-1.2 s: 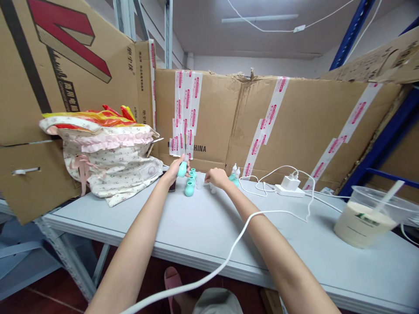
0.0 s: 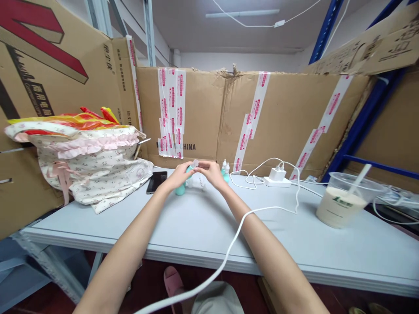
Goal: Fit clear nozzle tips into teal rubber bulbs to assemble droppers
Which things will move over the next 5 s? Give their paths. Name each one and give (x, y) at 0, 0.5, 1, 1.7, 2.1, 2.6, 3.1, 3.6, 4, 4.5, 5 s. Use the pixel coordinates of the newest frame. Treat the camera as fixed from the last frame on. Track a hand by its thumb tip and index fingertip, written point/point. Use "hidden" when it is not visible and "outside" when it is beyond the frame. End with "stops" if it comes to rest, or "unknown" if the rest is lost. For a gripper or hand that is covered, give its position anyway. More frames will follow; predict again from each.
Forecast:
teal rubber bulb: (188, 171) (191, 170) (170, 159) (183, 174) (185, 180) (179, 192) (178, 198) stops
teal rubber bulb: (227, 179) (227, 179) (227, 179) (227, 179) (227, 179) (227, 179) (227, 179) (227, 179) (226, 180) (235, 194) (237, 188)
clear nozzle tip: (195, 164) (199, 166) (194, 179) hidden hidden hidden hidden (191, 187) stops
clear nozzle tip: (227, 168) (227, 168) (227, 168) (227, 168) (227, 168) (227, 168) (227, 168) (227, 168) (226, 169) (241, 180) (240, 178)
left hand: (197, 169)/(200, 166) (200, 171)/(200, 172) (172, 149)/(176, 153) (188, 164)/(191, 167) (190, 172)/(191, 178) (173, 172)/(168, 164) (169, 182)/(163, 176) (162, 185)/(160, 178) (191, 163)/(189, 150) (254, 184)/(250, 190) (250, 179)/(245, 187)
right hand: (195, 166)/(192, 162) (199, 165)/(196, 163) (193, 179)/(195, 175) (190, 171)/(189, 162) (189, 171)/(187, 168) (177, 190)/(178, 186) (179, 188)/(178, 180) (228, 166)/(229, 160) (225, 167)/(224, 164) (245, 174)/(244, 172) (244, 170)/(241, 169)

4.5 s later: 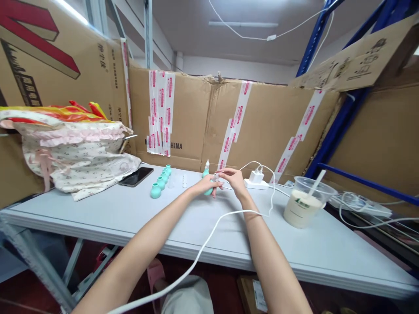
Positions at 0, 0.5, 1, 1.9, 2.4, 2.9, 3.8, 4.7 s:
teal rubber bulb: (208, 190) (212, 185) (209, 192) (208, 176) (204, 176) (202, 173) (204, 178) (207, 180)
left hand: (225, 182)/(223, 188) (224, 178)/(219, 185) (221, 181)/(219, 187) (217, 175)/(217, 170) (214, 179)/(211, 176) (211, 174)/(208, 173) (212, 179)/(209, 178) (214, 180)/(211, 181)
right hand: (218, 172)/(218, 171) (218, 169)/(217, 168) (216, 174)/(213, 175) (218, 171)/(216, 172) (212, 177)/(213, 177) (213, 174)/(213, 175) (210, 178)/(211, 178) (213, 180)/(214, 180)

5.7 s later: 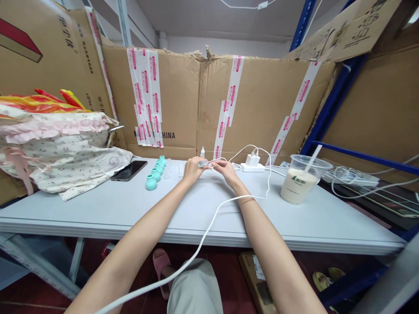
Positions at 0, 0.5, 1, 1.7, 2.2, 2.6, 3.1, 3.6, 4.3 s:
teal rubber bulb: (200, 165) (201, 166) (199, 164) (200, 172) (200, 171) (201, 167) (204, 164) (195, 158) (197, 172)
clear nozzle tip: (207, 164) (209, 166) (206, 165) (204, 174) (204, 171) (205, 163) (208, 160) (212, 158) (214, 170)
left hand: (211, 165)/(208, 165) (213, 166)/(210, 166) (208, 166)/(207, 163) (205, 178)/(205, 174) (204, 177)/(205, 170) (208, 168)/(208, 164) (211, 165)/(208, 169) (203, 154)/(202, 160) (202, 171)/(202, 168)
right hand: (212, 164)/(210, 165) (214, 165)/(212, 165) (214, 164)/(214, 165) (209, 178)/(209, 177) (209, 177)/(208, 174) (205, 164)/(202, 160) (207, 161)/(208, 158) (213, 156)/(214, 152) (213, 170)/(213, 169)

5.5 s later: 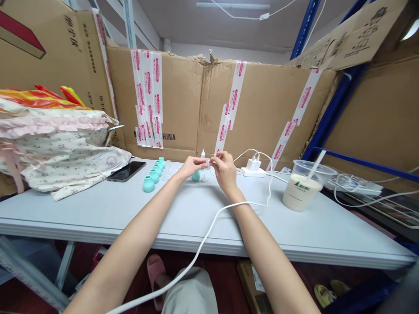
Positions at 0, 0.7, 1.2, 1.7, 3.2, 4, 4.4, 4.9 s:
clear nozzle tip: (208, 162) (207, 164) (206, 165) (206, 164) (212, 165) (217, 177) stops
left hand: (210, 166)/(211, 161) (208, 169)/(208, 164) (209, 169)/(209, 166) (207, 171)/(207, 164) (209, 172)/(207, 157) (197, 175)/(196, 169) (196, 175)/(197, 168) (198, 175)/(197, 172)
right hand: (211, 162)/(210, 163) (218, 159)/(216, 161) (209, 165)/(208, 166) (217, 156)/(214, 163) (213, 168)/(214, 165) (219, 180)/(217, 175) (216, 180)/(215, 174) (215, 180)/(214, 172)

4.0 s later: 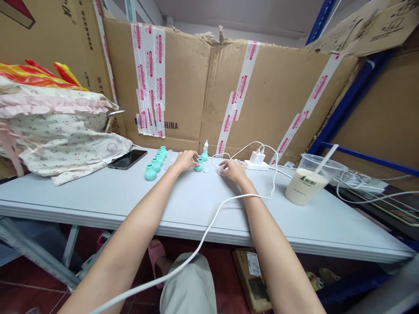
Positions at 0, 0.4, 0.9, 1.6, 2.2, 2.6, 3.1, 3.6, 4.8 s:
clear nozzle tip: (206, 147) (206, 147) (206, 147) (206, 147) (206, 145) (206, 150) (213, 155) (210, 149) (211, 151)
left hand: (199, 165)/(199, 160) (199, 166)/(199, 159) (200, 166)/(200, 163) (196, 151)/(196, 149) (209, 155)/(207, 138) (210, 150)/(210, 148) (215, 156)/(220, 145) (208, 152)/(210, 148) (204, 153)/(208, 151)
right hand: (221, 172)/(220, 166) (218, 171)/(218, 166) (217, 172)/(216, 164) (214, 144)/(214, 137) (203, 146)/(202, 142) (217, 145)/(216, 143) (221, 151)/(217, 152) (217, 149)/(217, 146) (213, 153)/(214, 150)

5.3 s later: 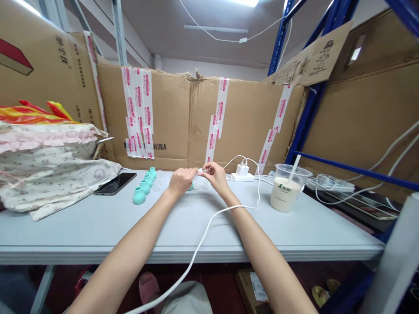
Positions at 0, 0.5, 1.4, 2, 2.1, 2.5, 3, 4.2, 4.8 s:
clear nozzle tip: (198, 172) (200, 173) (201, 173) (192, 168) (190, 168) (188, 167) (190, 169) (179, 165) (179, 165)
left hand: (190, 175)/(196, 173) (193, 176)/(197, 174) (194, 175)/(198, 173) (191, 170)/(191, 168) (190, 170)/(189, 168) (188, 169)/(188, 167) (190, 171)/(189, 170) (190, 163)/(187, 164) (192, 166)/(189, 167)
right hand: (199, 171)/(203, 171) (201, 172)/(203, 172) (204, 172)/(206, 172) (205, 171)/(207, 174) (201, 180)/(203, 181) (197, 190)/(199, 189) (200, 184)/(200, 184) (198, 189)/(197, 189) (199, 184)/(198, 178)

